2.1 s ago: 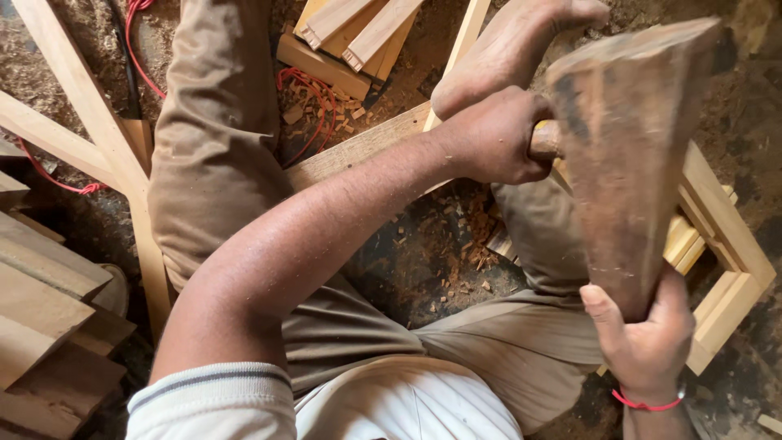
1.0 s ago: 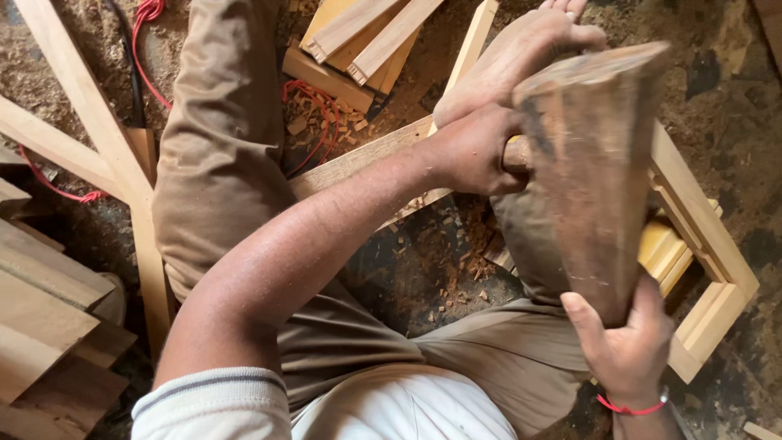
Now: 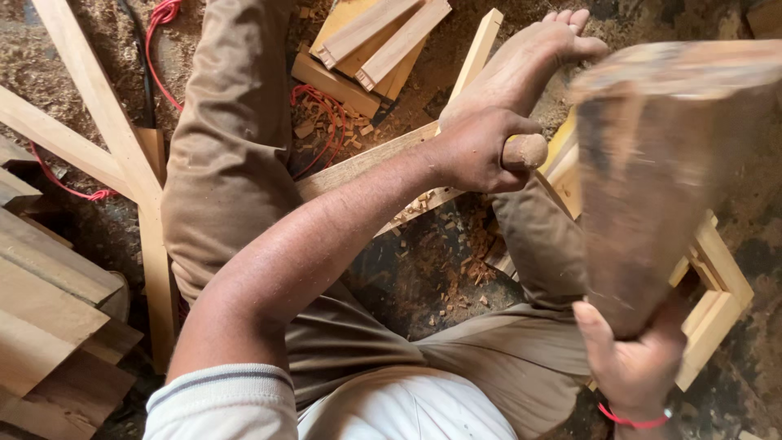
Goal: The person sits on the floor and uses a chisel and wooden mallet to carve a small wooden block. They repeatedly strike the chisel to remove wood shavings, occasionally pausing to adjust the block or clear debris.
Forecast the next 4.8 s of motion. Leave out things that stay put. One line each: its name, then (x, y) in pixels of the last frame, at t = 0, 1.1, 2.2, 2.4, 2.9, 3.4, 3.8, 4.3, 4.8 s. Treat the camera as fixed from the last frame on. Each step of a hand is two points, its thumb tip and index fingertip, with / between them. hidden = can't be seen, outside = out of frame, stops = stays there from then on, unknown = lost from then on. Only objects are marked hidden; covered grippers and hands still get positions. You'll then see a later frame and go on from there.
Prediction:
wooden mallet: (654, 196) (609, 180) (446, 310) (464, 367) (445, 356) stops
wood-handled chisel: (516, 153) (511, 152) (393, 233) (445, 291) (497, 292) (537, 339) (527, 317) (519, 285) (518, 281)
small narrow wooden block: (473, 64) (473, 64) (473, 64) (473, 64) (463, 84) (403, 148) (393, 173) (400, 145) (340, 198)
left hand: (523, 181)/(536, 147) (513, 186)/(527, 164) (416, 184)/(396, 181) (478, 248)/(460, 241) (423, 172)/(415, 158) (343, 190)/(338, 189) (309, 215)/(321, 195) (349, 191)/(350, 152) (317, 170)/(319, 124)
right hand: (578, 298)/(622, 268) (563, 292)/(611, 261) (468, 365)/(465, 342) (464, 347)/(461, 309) (480, 322)/(473, 306) (515, 368)/(504, 346) (512, 341)/(499, 322) (506, 319)/(491, 297) (506, 313)/(490, 293)

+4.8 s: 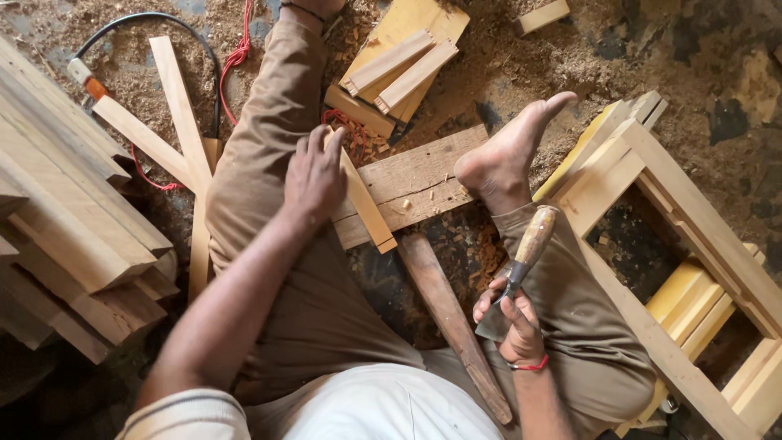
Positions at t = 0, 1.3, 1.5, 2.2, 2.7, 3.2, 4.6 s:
wooden mallet: (451, 324) (451, 324) (451, 324) (451, 324) (451, 324) (451, 324) (585, 249)
wood-handled chisel: (518, 273) (532, 314) (529, 315) (524, 310) (518, 306) (509, 232) (498, 215)
small narrow wooden block: (359, 193) (364, 206) (366, 194) (445, 149) (454, 141) (425, 148) (425, 148)
left hand: (341, 165)/(343, 130) (370, 214)/(361, 195) (382, 200)/(351, 180) (420, 211)/(416, 193) (444, 203)/(427, 186) (541, 237)/(544, 203) (510, 242)/(527, 210)
right hand: (506, 302)/(493, 286) (517, 346)/(500, 322) (513, 350)/(497, 326) (501, 343)/(491, 323) (490, 339)/(485, 316) (466, 277)/(480, 260) (559, 341)/(611, 300)

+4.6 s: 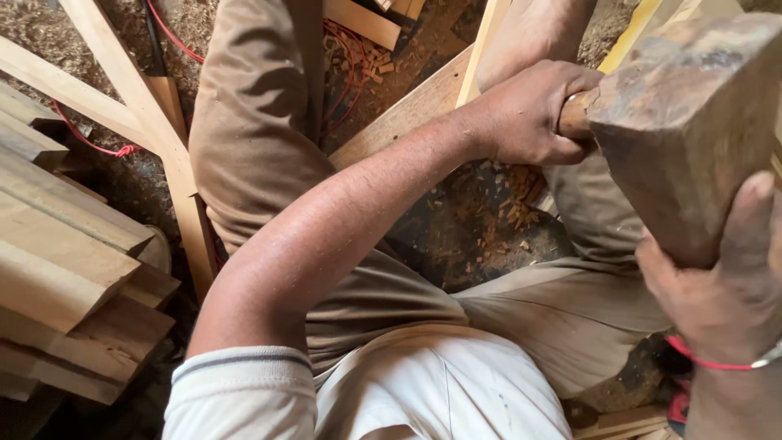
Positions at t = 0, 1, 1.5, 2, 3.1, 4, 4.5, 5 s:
wooden mallet: (690, 153) outside (656, 129) (661, 120) (753, 162) outside (781, 135) outside
wood-handled chisel: (569, 119) (572, 124) (551, 120) (550, 109) (568, 117) (572, 111) (563, 111) (574, 116)
left hand: (586, 152)/(615, 107) (570, 155)/(593, 123) (563, 152)/(585, 125) (553, 148)/(566, 126) (576, 152)/(600, 115) (570, 146)/(592, 111) (564, 147)/(586, 114) (573, 153)/(595, 120)
right hand: (650, 266)/(731, 216) (703, 275)/(748, 266) (658, 226)/(729, 183) (650, 223)/(746, 173) (639, 257)/outside (698, 246)/(741, 228) (652, 221)/(751, 177) (731, 258)/(748, 248)

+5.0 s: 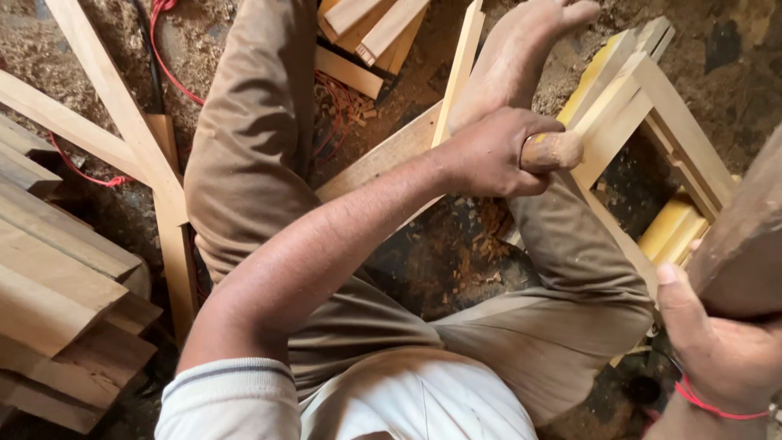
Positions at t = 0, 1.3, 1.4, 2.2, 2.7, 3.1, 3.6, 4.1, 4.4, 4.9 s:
wooden mallet: (745, 244) (741, 268) (705, 179) (636, 148) (767, 216) (734, 149) (754, 177) (565, 189) (476, 275) (476, 328)
wood-handled chisel: (539, 153) (533, 156) (529, 155) (523, 153) (522, 152) (516, 148) (507, 154) (498, 165) (437, 251) (463, 259)
left hand: (539, 185)/(557, 157) (531, 183)/(549, 154) (526, 182)/(544, 153) (521, 184)/(547, 151) (519, 181)/(541, 150) (514, 178)/(537, 146) (506, 187)/(522, 162) (503, 193)/(516, 168) (472, 258)/(453, 248) (481, 213)/(478, 211)
right hand: (673, 280)/(687, 272) (665, 278)/(696, 262) (621, 253)/(672, 231) (597, 244)/(663, 188) (662, 259)/(736, 236) (617, 242)/(711, 205) (617, 246)/(737, 220) (548, 266)/(613, 198) (471, 329)/(495, 257) (455, 326)/(443, 281)

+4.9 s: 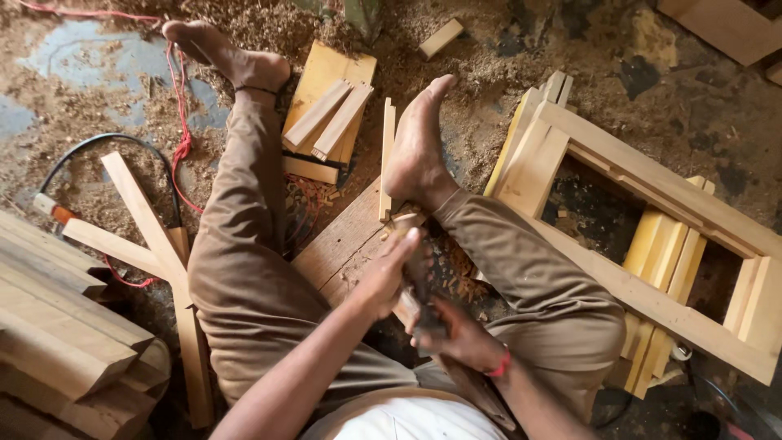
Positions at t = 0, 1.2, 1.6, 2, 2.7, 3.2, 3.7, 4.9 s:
wooden mallet: (452, 348) (427, 356) (427, 356) (427, 356) (427, 356) (429, 334) (482, 249) (446, 235)
wood-handled chisel: (415, 281) (454, 295) (458, 290) (458, 296) (405, 259) (336, 193) (360, 195) hidden
small narrow wooden block: (386, 159) (379, 171) (379, 160) (390, 157) (361, 202) hidden hidden hidden
left hand: (409, 236)/(416, 239) (367, 219)/(352, 210) (377, 211)/(365, 209) (382, 204)/(370, 201) (396, 227)/(421, 211) (376, 191)/(360, 193) (395, 202)/(379, 203) (400, 215)/(388, 214)
right hand: (422, 344)/(413, 309) (441, 327)/(438, 306) (445, 323)/(442, 302) (444, 332)/(439, 310) (408, 314)/(400, 298) (425, 373)/(426, 299) (479, 329)/(495, 247) (470, 240)/(429, 222)

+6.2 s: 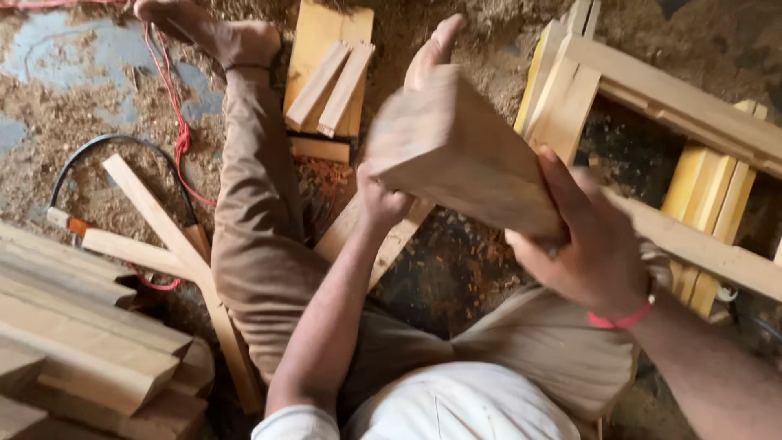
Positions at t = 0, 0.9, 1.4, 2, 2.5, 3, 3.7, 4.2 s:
wooden mallet: (477, 165) (478, 302) (505, 308) (476, 150) (562, 121) (566, 125) (561, 136) (547, 134)
wood-handled chisel: hidden (373, 159) (388, 140) (390, 145) (392, 149) (385, 144) (394, 152) (399, 152)
left hand: (426, 180)/(414, 181) (417, 156)/(396, 161) (425, 141)/(411, 148) (438, 157)/(430, 141) (425, 145)/(408, 152) (418, 140)/(406, 144) (431, 147)/(412, 154) (435, 149)/(416, 155)
right hand: (521, 240)/(554, 166) (477, 333)/(481, 276) (523, 353)/(514, 332) (542, 236)/(557, 151) (590, 239)/(652, 139) (596, 244)/(655, 143) (587, 247)/(642, 145) (586, 249)/(639, 146)

